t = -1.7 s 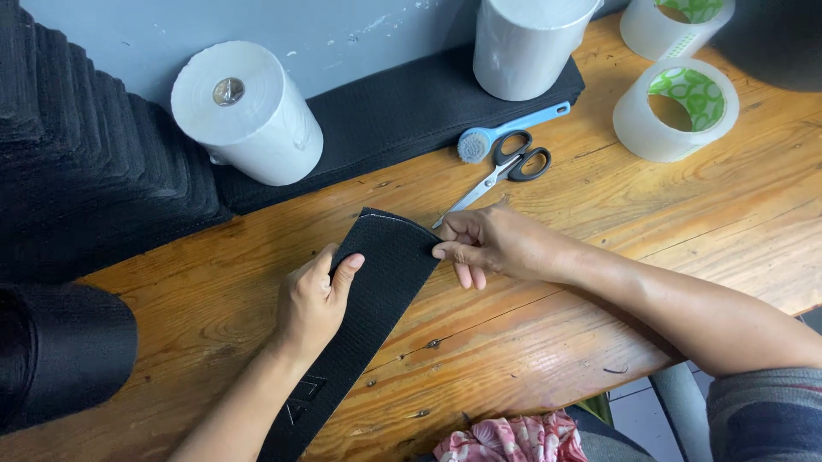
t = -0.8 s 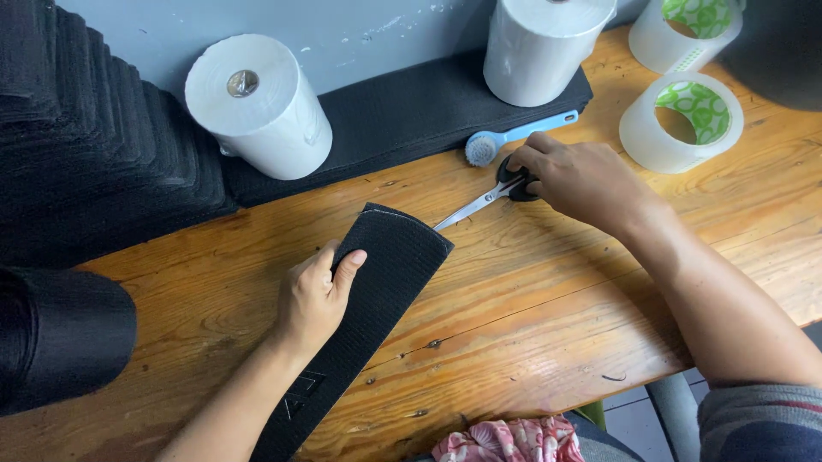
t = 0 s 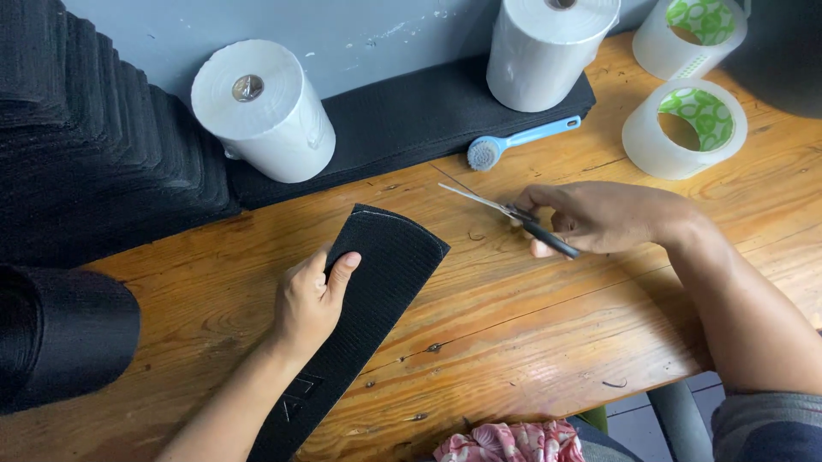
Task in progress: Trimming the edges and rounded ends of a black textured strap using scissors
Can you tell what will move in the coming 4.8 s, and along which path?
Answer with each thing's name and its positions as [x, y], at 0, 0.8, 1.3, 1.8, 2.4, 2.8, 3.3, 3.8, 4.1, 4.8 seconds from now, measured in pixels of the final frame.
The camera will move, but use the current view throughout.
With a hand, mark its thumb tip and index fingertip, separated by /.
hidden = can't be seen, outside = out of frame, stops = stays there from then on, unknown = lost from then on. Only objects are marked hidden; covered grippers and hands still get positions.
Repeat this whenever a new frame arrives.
black-handled scissors: [509, 212] [474, 260] [499, 193] [508, 190] [508, 190] [508, 190] [508, 190] [503, 193] [495, 189] [478, 246]
left hand: [353, 261]/[347, 253] [343, 248]/[328, 256] [346, 250]/[329, 252] [354, 254]/[335, 257] [360, 257]/[343, 261] [357, 254]/[339, 255] [352, 250]/[335, 249] [349, 251]/[332, 250] stops
right hand: [531, 256]/[525, 232] [488, 297]/[502, 282] [536, 211]/[548, 174] [462, 233]/[457, 229] [442, 249]/[448, 244] [433, 249]/[437, 234] [526, 186]/[524, 174] [543, 205]/[550, 180] [537, 209]/[542, 197] [491, 291]/[502, 269]

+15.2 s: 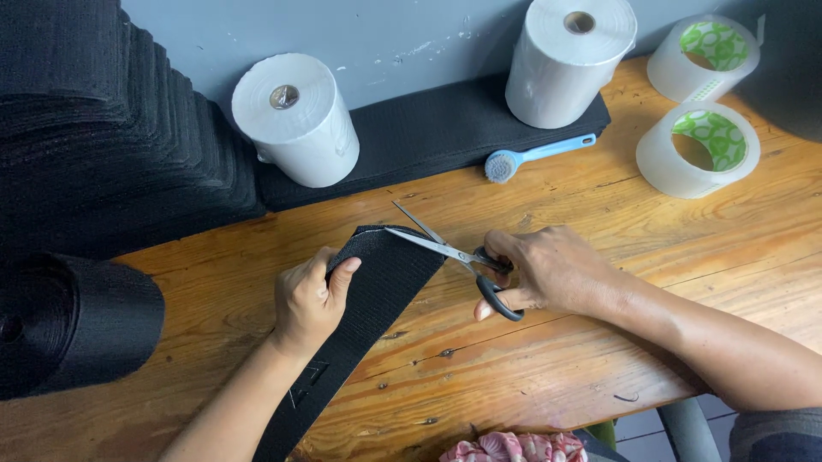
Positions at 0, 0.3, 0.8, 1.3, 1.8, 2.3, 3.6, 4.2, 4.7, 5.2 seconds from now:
black-handled scissors: [462, 257] [462, 256] [462, 256] [461, 257] [480, 234] [483, 246] [495, 246] [488, 253] stops
left hand: [356, 261]/[343, 266] [354, 260]/[341, 264] [357, 262]/[345, 268] [355, 260]/[342, 270] [362, 264]/[348, 270] [372, 245]/[360, 250] stops
right hand: [476, 313]/[504, 269] [475, 312]/[503, 270] [472, 312]/[503, 270] [472, 315]/[502, 274] [491, 292]/[514, 252] [489, 305]/[514, 255] [513, 310]/[526, 248] [504, 321]/[526, 261] stops

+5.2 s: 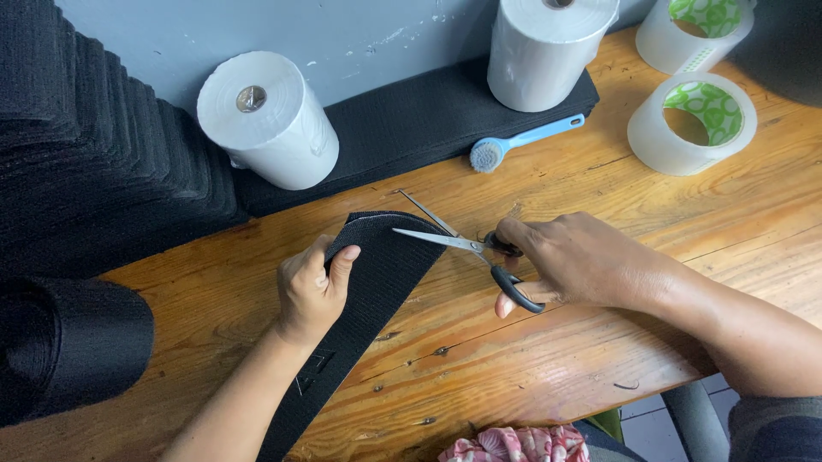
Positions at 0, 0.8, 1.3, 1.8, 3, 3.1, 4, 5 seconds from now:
right hand: [496, 312]/[514, 257] [490, 304]/[512, 254] [486, 311]/[510, 259] [489, 301]/[512, 257] [484, 307]/[511, 254] [485, 306]/[512, 254] [483, 302]/[508, 249] [479, 299]/[502, 249]

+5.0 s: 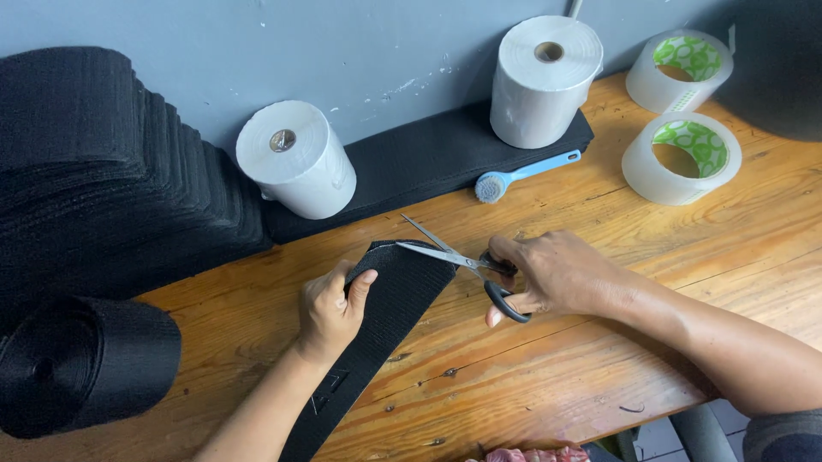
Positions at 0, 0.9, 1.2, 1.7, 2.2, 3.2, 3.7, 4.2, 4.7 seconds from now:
black-handled scissors: [470, 263] [480, 236] [479, 227] [486, 208] [487, 207] [478, 245] [477, 263] [474, 265] [481, 250]
right hand: [485, 320]/[506, 273] [486, 291]/[503, 247] [471, 267]/[482, 249] [486, 249]/[498, 222] [483, 248]/[493, 224] [482, 287]/[499, 256] [489, 314]/[508, 269] [488, 316]/[509, 272] [493, 306]/[512, 259]

